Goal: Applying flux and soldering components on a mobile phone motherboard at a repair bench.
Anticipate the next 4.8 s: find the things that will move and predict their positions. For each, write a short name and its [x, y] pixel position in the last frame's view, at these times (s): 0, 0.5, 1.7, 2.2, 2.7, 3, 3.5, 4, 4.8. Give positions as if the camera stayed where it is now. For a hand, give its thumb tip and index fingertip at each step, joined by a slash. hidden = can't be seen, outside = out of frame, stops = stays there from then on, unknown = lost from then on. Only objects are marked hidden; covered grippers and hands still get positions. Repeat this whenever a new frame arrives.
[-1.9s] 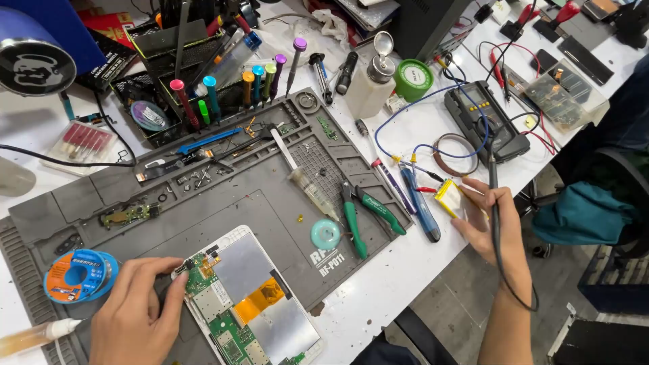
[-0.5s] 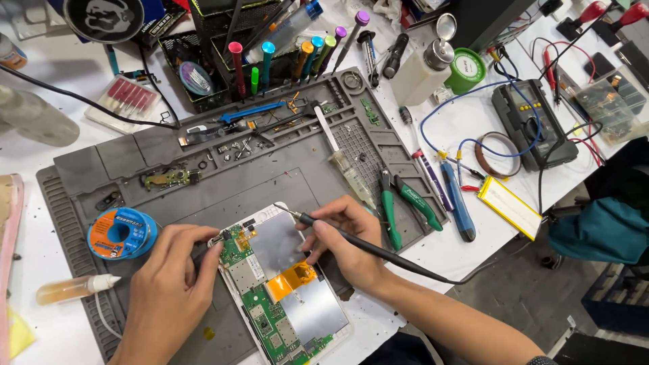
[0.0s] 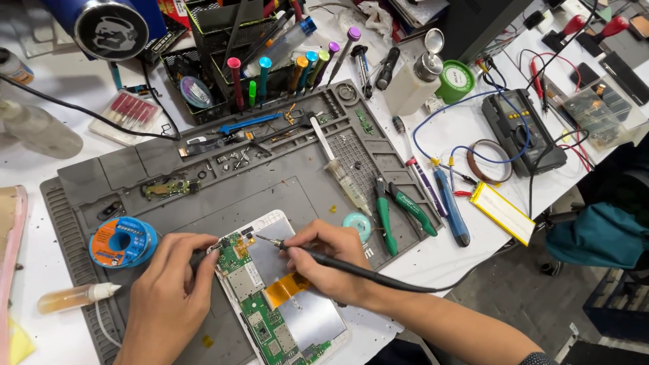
black soldering iron: [330, 262] [496, 296] hidden [303, 256] [292, 259] [289, 257] [316, 251] [307, 256] [302, 262]
small needle-tip flux bottle: [76, 297] [76, 297] [76, 297] [76, 297] [76, 297] [76, 297] [94, 289] [188, 273] [189, 263]
left hand: [212, 256]/[216, 244] [208, 254]/[211, 243] [200, 253]/[206, 242] [187, 250]/[199, 243] [185, 250]/[196, 240] [188, 250]/[196, 240] [78, 325]/[88, 288] [193, 282]/[180, 267] [196, 266]/[185, 261]
right hand: [289, 252]/[288, 249] [463, 266]/[454, 262] [572, 257]/[536, 229] [263, 255]/[266, 247] [254, 256]/[258, 249] [252, 256]/[256, 249] [285, 238]/[293, 232] [274, 246]/[284, 239] [263, 254]/[271, 254]

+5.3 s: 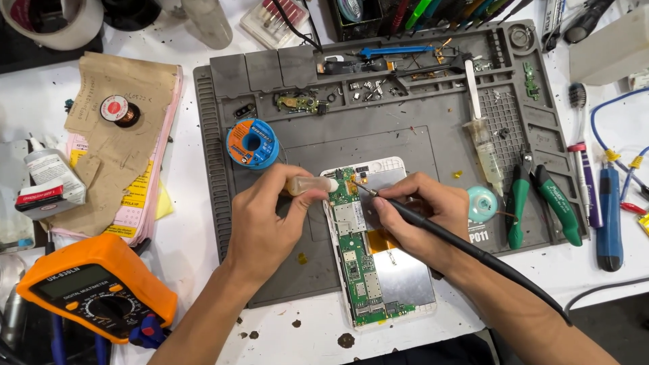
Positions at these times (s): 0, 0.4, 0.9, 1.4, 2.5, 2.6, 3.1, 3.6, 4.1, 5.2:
black soldering iron: [416, 218] [412, 217] [414, 216] [414, 219] [411, 219] [411, 219] [407, 215] stops
small needle-tip flux bottle: [310, 186] [312, 187] [310, 185] [311, 189] [305, 183] [298, 178] [278, 166] [293, 172] [224, 146] [200, 160]
left hand: [323, 187]/[309, 181] [325, 185]/[313, 182] [321, 185]/[310, 175] [323, 186]/[311, 182] [318, 181]/[306, 176] [309, 176]/[299, 169] [283, 166]/[270, 169] [297, 179]/[277, 192] [239, 152]/[189, 125] [267, 182]/[263, 172]
right hand: [378, 198]/[381, 194] [378, 198]/[380, 194] [381, 198]/[383, 191] [380, 200]/[383, 194] [373, 200]/[376, 196] [373, 199]/[374, 197] [368, 198]/[374, 199] stops

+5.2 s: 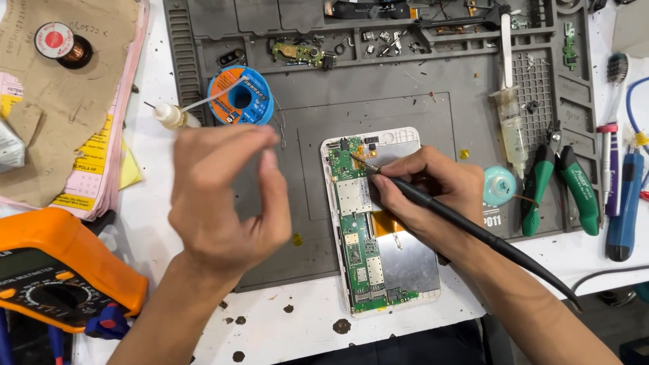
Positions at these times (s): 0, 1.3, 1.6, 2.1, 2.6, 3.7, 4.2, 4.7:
black soldering iron: [418, 198] [421, 206] [421, 206] [420, 206] [421, 208] [422, 202] [431, 219] [448, 237]
left hand: [264, 151]/[260, 139] [289, 162]/[300, 138] [298, 152]/[308, 136] [308, 167]/[303, 124] [306, 161]/[304, 119] [306, 186]/[292, 144] outside [424, 100]/outside
right hand: [376, 177]/[388, 182] [379, 188]/[391, 189] [380, 187]/[392, 189] [379, 189]/[391, 190] [378, 190]/[392, 191] [387, 183]/[394, 182] [388, 195]/[393, 195] [393, 198]/[395, 194]

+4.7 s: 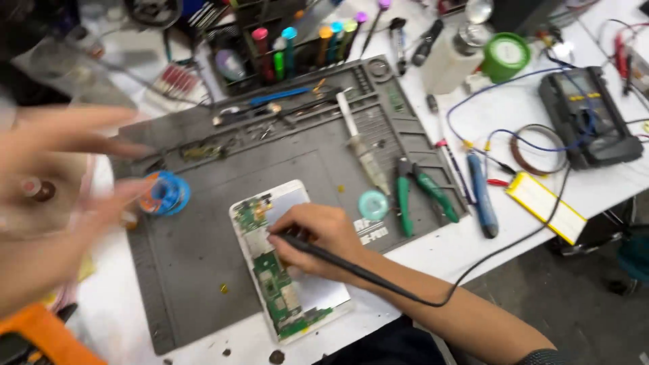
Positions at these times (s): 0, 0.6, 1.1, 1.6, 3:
black soldering iron: [319, 253] [316, 268] [313, 264] [318, 252] [314, 234]
crumpled white tissue: hidden hidden hidden outside [186, 328]
left hand: [196, 175]/[210, 124] outside outside outside [173, 356]/[171, 323]
right hand: [269, 236]/[271, 232] [289, 233]/[303, 237] [292, 233]/[300, 238] [277, 237]/[279, 235] [278, 228]/[287, 226]

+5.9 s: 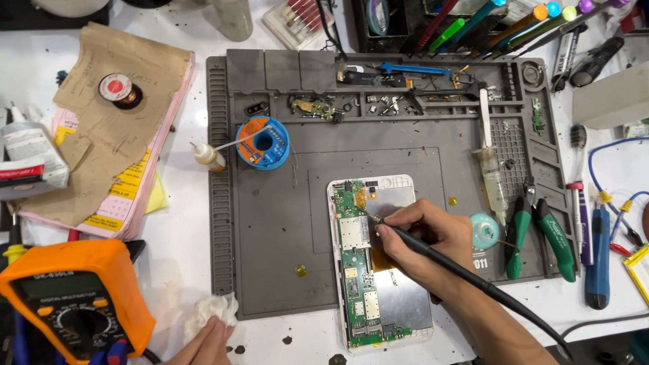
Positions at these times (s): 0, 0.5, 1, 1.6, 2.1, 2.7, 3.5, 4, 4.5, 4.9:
black soldering iron: [418, 246] [415, 244] [417, 242] [416, 245] [409, 247] [408, 249] [416, 247] [413, 239] [411, 231] [423, 255]
crumpled white tissue: [213, 313] [219, 293] [240, 344] [319, 181] [318, 185] [307, 204] [303, 199] [308, 184] [306, 191] [304, 196]
left hand: [221, 353]/[234, 324] [224, 341]/[230, 319] outside/[255, 331] [313, 186]/[335, 179] [309, 176]/[315, 186] [325, 183]/[326, 194] [324, 178]/[325, 186] [324, 169]/[322, 178] [323, 176]/[330, 166] [329, 178]/[332, 185]

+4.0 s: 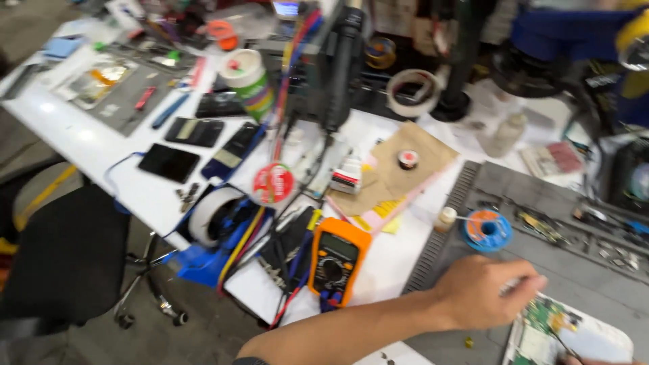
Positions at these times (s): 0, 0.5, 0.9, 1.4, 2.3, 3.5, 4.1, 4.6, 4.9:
left hand: [537, 282]/[528, 289] [525, 289]/[536, 285] [538, 292]/[536, 300] [538, 292]/[538, 297] [537, 291]/[540, 289] [531, 286]/[532, 278] stops

